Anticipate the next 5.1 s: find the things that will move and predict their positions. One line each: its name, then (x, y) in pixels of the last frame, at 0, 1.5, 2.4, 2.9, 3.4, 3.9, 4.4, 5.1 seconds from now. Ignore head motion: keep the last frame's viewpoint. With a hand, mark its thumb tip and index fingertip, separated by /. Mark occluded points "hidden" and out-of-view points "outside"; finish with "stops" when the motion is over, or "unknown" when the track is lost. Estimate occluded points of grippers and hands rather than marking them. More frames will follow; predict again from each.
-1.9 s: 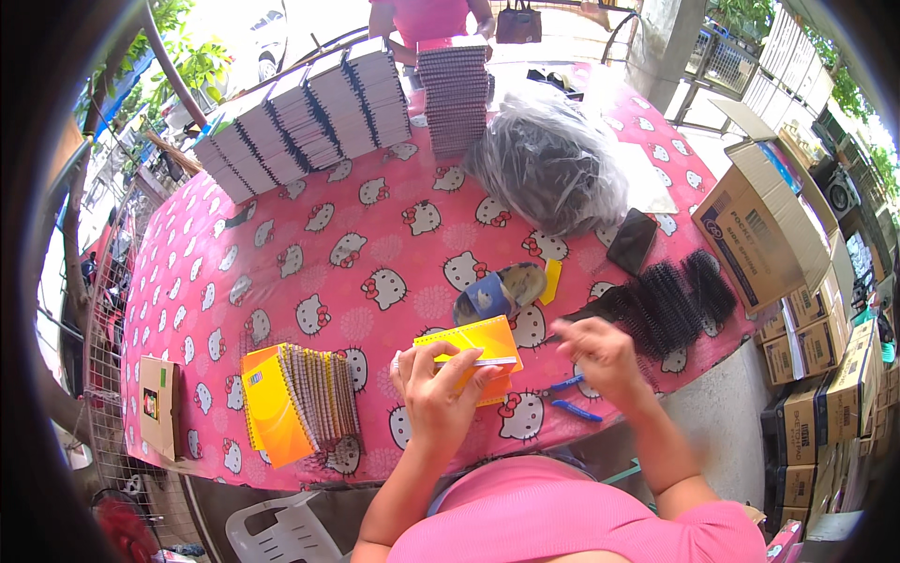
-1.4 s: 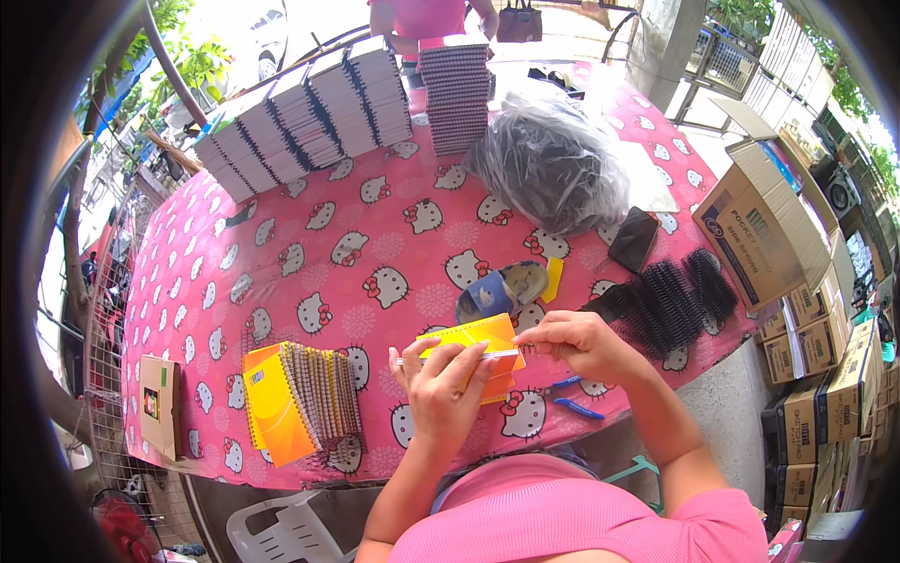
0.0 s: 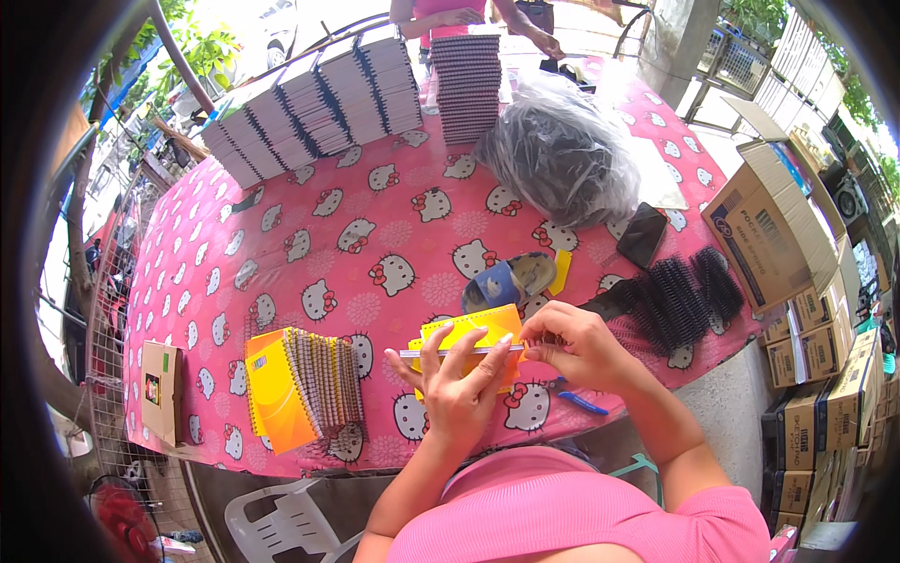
yellow-orange notebook: (461, 355) (464, 358) (466, 345) (478, 346) (478, 351) (474, 350) (450, 356) (462, 353)
blue slipper: (508, 283) (508, 283) (513, 264) (531, 271) (517, 281) (477, 275) (506, 287) (506, 287)
blue-handled pliers: (571, 394) (571, 394) (571, 394) (571, 394) (571, 394) (571, 394) (569, 399) (512, 413)
black spiral coil: (541, 346) (536, 348) (551, 328) (523, 331) (477, 328) (476, 326) (481, 351) (480, 354)
left hand: (502, 361)/(503, 345) (492, 362)/(485, 339) (490, 350)/(476, 334) (488, 340)/(471, 306) (438, 340)/(428, 315) (432, 339)/(425, 316) (487, 392)/(478, 387) (485, 395)/(473, 385)
right hand: (529, 356)/(526, 339) (516, 351)/(520, 338) (535, 285)/(543, 261) (546, 278)/(538, 255) (508, 294)/(501, 268) (510, 281)/(500, 259) (579, 409)/(580, 376) (526, 426)/(532, 384)

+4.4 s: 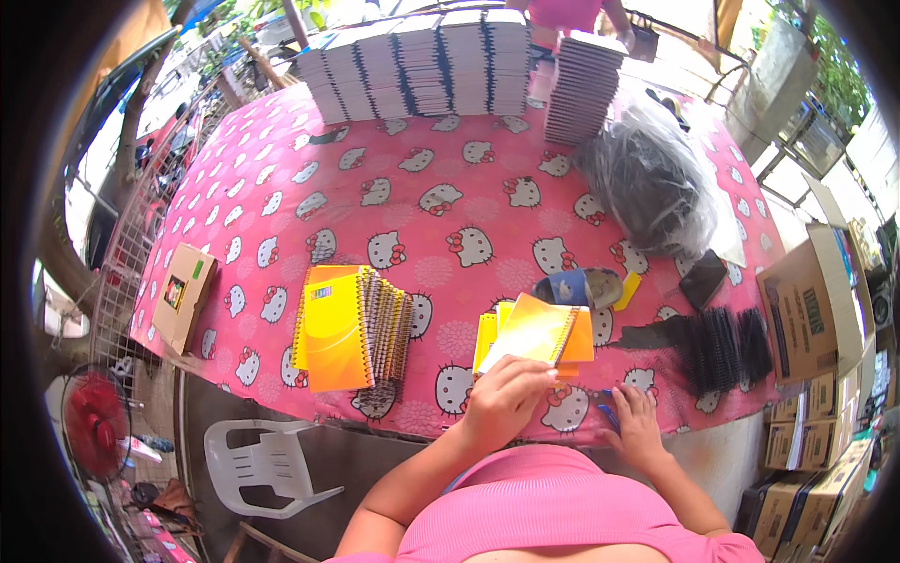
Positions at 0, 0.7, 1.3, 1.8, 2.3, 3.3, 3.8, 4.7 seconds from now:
yellow-orange notebook: (530, 335) (546, 335) (350, 342) (330, 319) (326, 311) stops
yellow-orange notebook: (574, 335) (574, 335) (574, 335) (574, 335) (574, 335) (532, 339) stops
blue-handled pliers: (607, 410) (588, 400) (592, 403) (606, 404) stops
black spiral coil: (562, 338) (563, 340) (301, 325) (298, 318) (296, 309) stops
black spiral coil: hidden hidden hidden hidden hidden (670, 373) (617, 353) (606, 353)
left hand: (550, 379)/(547, 372) (549, 381)/(547, 368) (304, 386)/(303, 393) (273, 353)/(298, 325) (253, 370)/(271, 336) (537, 344)/(541, 334) (546, 351)/(545, 338) (544, 351)/(546, 338)
right hand: (607, 423)/(618, 391) (578, 420)/(597, 381) (591, 423)/(601, 395) (342, 354)/(341, 302) (415, 266)/(432, 237) (649, 377)/(664, 366) (597, 356)/(597, 333) (574, 357)/(585, 336)

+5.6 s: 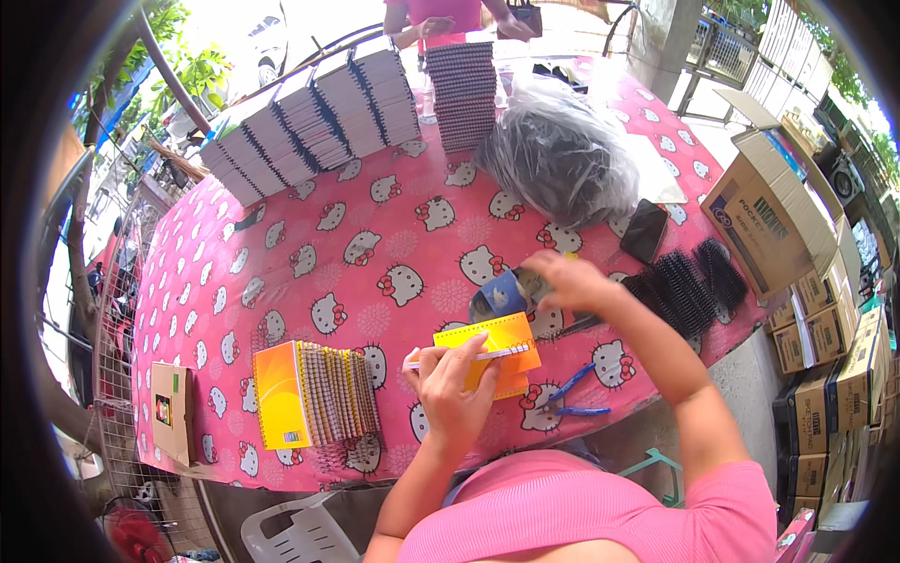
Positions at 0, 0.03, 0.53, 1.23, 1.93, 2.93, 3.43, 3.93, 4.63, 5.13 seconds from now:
yellow-orange notebook: (470, 362) (468, 360) (470, 354) (480, 362) (465, 353) (266, 426) (275, 405) stops
yellow-orange notebook: (489, 332) (489, 332) (489, 332) (489, 332) (489, 332) (489, 332) (459, 373) (463, 363) stops
blue slipper: (512, 291) (510, 291) (562, 276) (474, 302) (526, 287) stops
black spiral coil: (551, 336) (550, 334) (536, 332) (484, 341) (488, 352) (277, 412) (255, 414) stops
black spiral coil: hidden hidden hidden hidden hidden hidden hidden (661, 292) (549, 352) (537, 356)
left hand: (492, 363)/(484, 340) (491, 362)/(481, 337) (488, 351)/(467, 330) (429, 364)/(414, 342) (483, 387)/(475, 383) (237, 371)/(241, 344) (436, 395)/(378, 352) (485, 368)/(482, 358) stops
right hand: (540, 303)/(526, 281) (540, 301)/(526, 278) (535, 298)/(527, 271) (502, 301)/(482, 277) (554, 418)/(555, 383) (539, 317)/(536, 309) (486, 363)/(496, 349) (638, 296)/(654, 288) (535, 354)/(529, 339) (511, 367)/(515, 345)

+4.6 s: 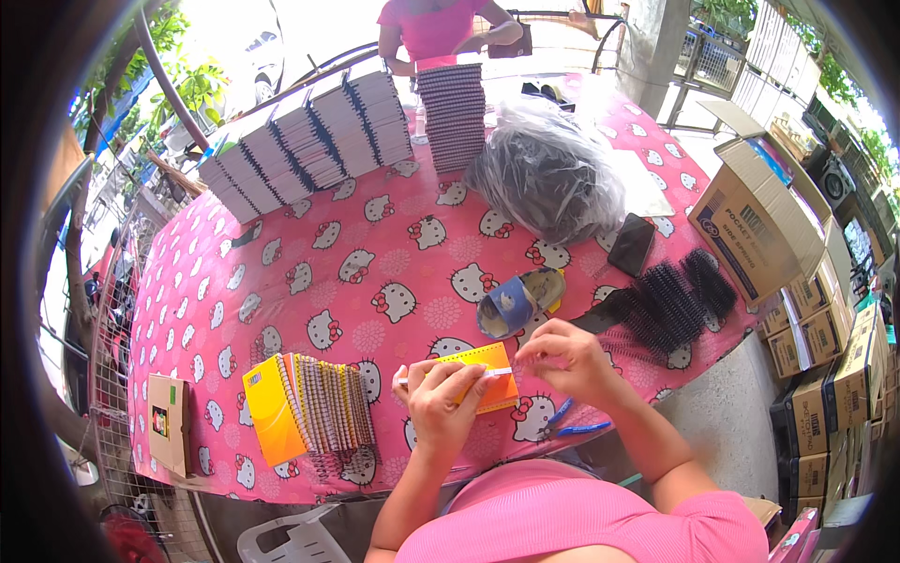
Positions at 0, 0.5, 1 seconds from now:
black spiral coil: (541, 363) (530, 366) (518, 372)
right hand: (528, 364)/(522, 350) (505, 378)/(508, 356) (502, 377)/(503, 362)

